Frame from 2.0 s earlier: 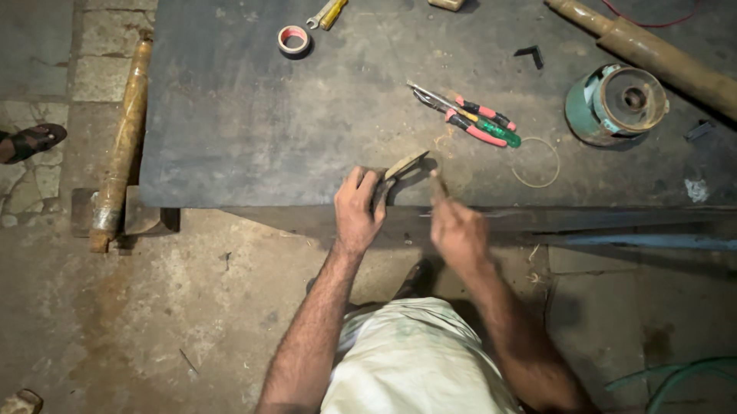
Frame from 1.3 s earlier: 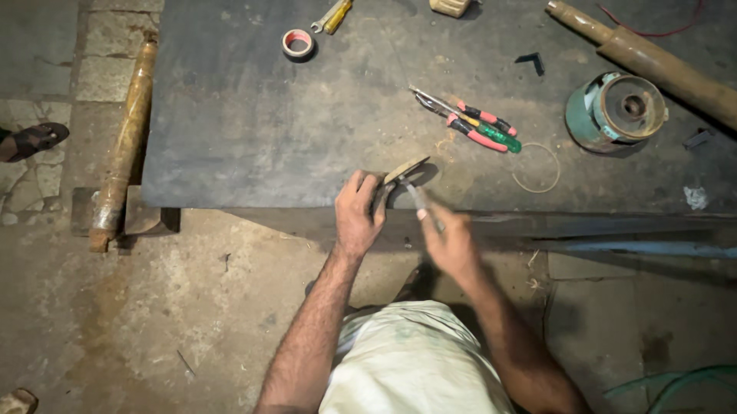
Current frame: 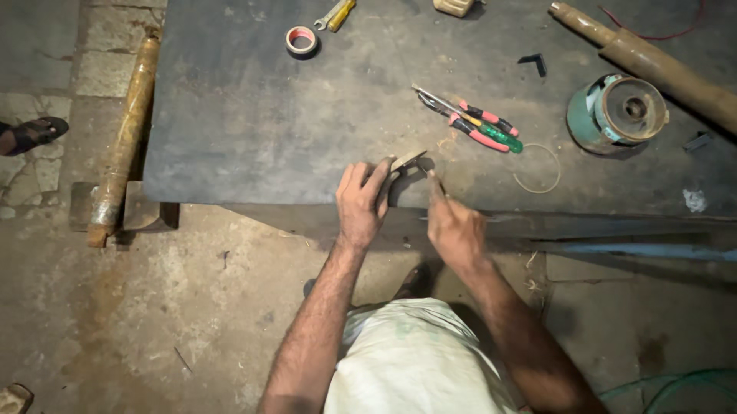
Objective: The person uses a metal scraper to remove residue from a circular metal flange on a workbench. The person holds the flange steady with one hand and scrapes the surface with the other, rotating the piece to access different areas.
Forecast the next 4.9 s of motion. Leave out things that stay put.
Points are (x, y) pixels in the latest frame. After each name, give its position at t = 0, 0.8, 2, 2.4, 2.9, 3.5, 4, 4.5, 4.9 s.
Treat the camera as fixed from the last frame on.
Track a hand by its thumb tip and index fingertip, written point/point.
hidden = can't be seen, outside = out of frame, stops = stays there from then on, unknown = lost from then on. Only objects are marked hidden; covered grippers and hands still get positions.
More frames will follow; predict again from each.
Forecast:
flat metal scraper: (434, 182) (430, 178) (429, 184) (432, 189) (429, 182) (432, 186) (421, 198) (410, 203) (425, 200)
left hand: (386, 186)/(391, 158) (383, 191)/(393, 157) (390, 186)/(397, 150) (395, 181)/(399, 152) (393, 189)/(401, 152) (392, 193)/(401, 152) (387, 188)/(390, 161) (371, 199)/(370, 174) (372, 198)/(369, 176)
right hand: (427, 207)/(427, 177) (428, 207)/(428, 173) (434, 213)/(427, 179) (432, 206)/(430, 177) (431, 206)/(432, 177) (431, 206)/(430, 178) (426, 206)/(425, 185) (417, 209)/(417, 185) (418, 208)/(420, 204)

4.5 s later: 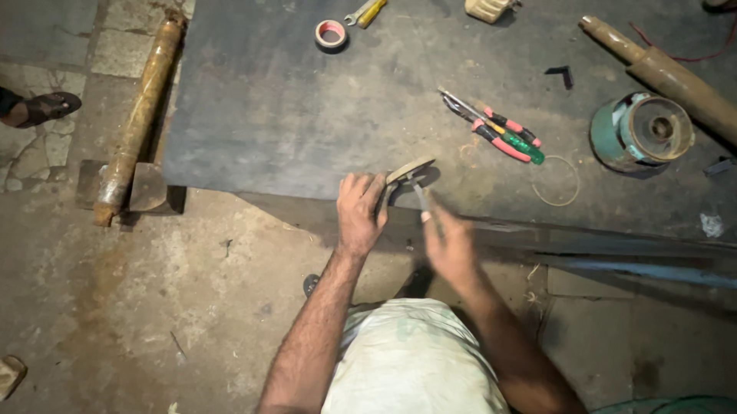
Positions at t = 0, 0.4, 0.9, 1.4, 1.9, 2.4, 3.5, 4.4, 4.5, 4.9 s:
flat metal scraper: (424, 204) (437, 202) (430, 199) (433, 206) (434, 200) (434, 205) (426, 200) (424, 202) (441, 189) (430, 199)
right hand: (430, 211)/(432, 186) (430, 210)/(431, 205) (427, 213)/(428, 197) (427, 216)/(427, 197) (429, 214)/(430, 194) (424, 215)/(426, 212) (426, 215)/(425, 186) (432, 209)/(433, 198) (435, 212)/(434, 198) (433, 213)/(432, 189)

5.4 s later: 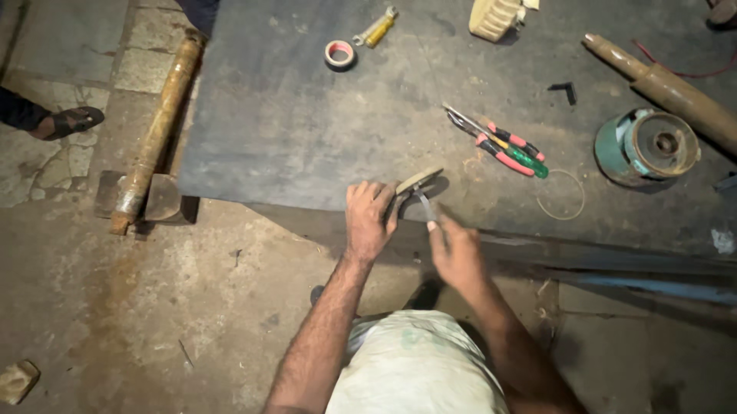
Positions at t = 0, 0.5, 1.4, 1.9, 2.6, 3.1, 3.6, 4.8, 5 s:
flat metal scraper: (430, 213) (432, 209) (449, 206) (434, 209) (448, 199) (449, 219) (441, 215) (443, 216) (432, 221)

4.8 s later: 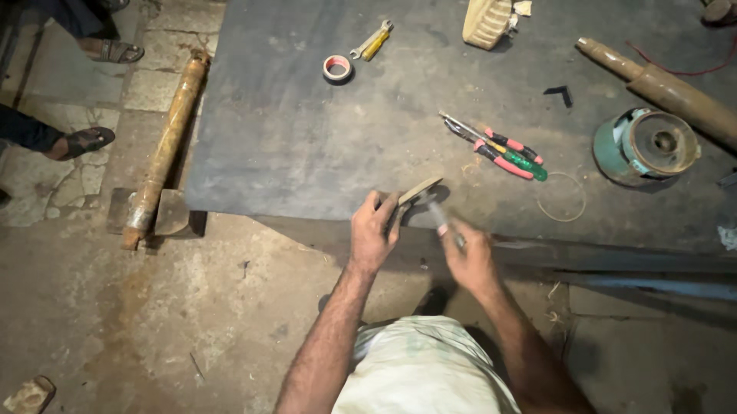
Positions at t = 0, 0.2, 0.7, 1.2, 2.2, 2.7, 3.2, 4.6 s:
circular metal flange: (417, 192) (416, 193) (415, 194) (414, 189) (412, 194) (409, 194) (398, 194) (431, 166)
flat metal scraper: (441, 219) (431, 224) (433, 221) (449, 200) (424, 224) (426, 221) (422, 214) (520, 227)
left hand: (398, 212)/(399, 191) (399, 212)/(398, 192) (401, 210)/(400, 187) (396, 209)/(397, 188) (391, 215)/(395, 190) (392, 213)/(394, 190) (378, 217)/(375, 203) (400, 189)/(418, 164)
right hand: (437, 228)/(438, 214) (436, 231)/(435, 224) (431, 232)/(432, 221) (452, 228)/(449, 198) (429, 229)/(430, 212) (433, 230)/(433, 215) (424, 236)/(423, 211) (532, 243)/(518, 232)

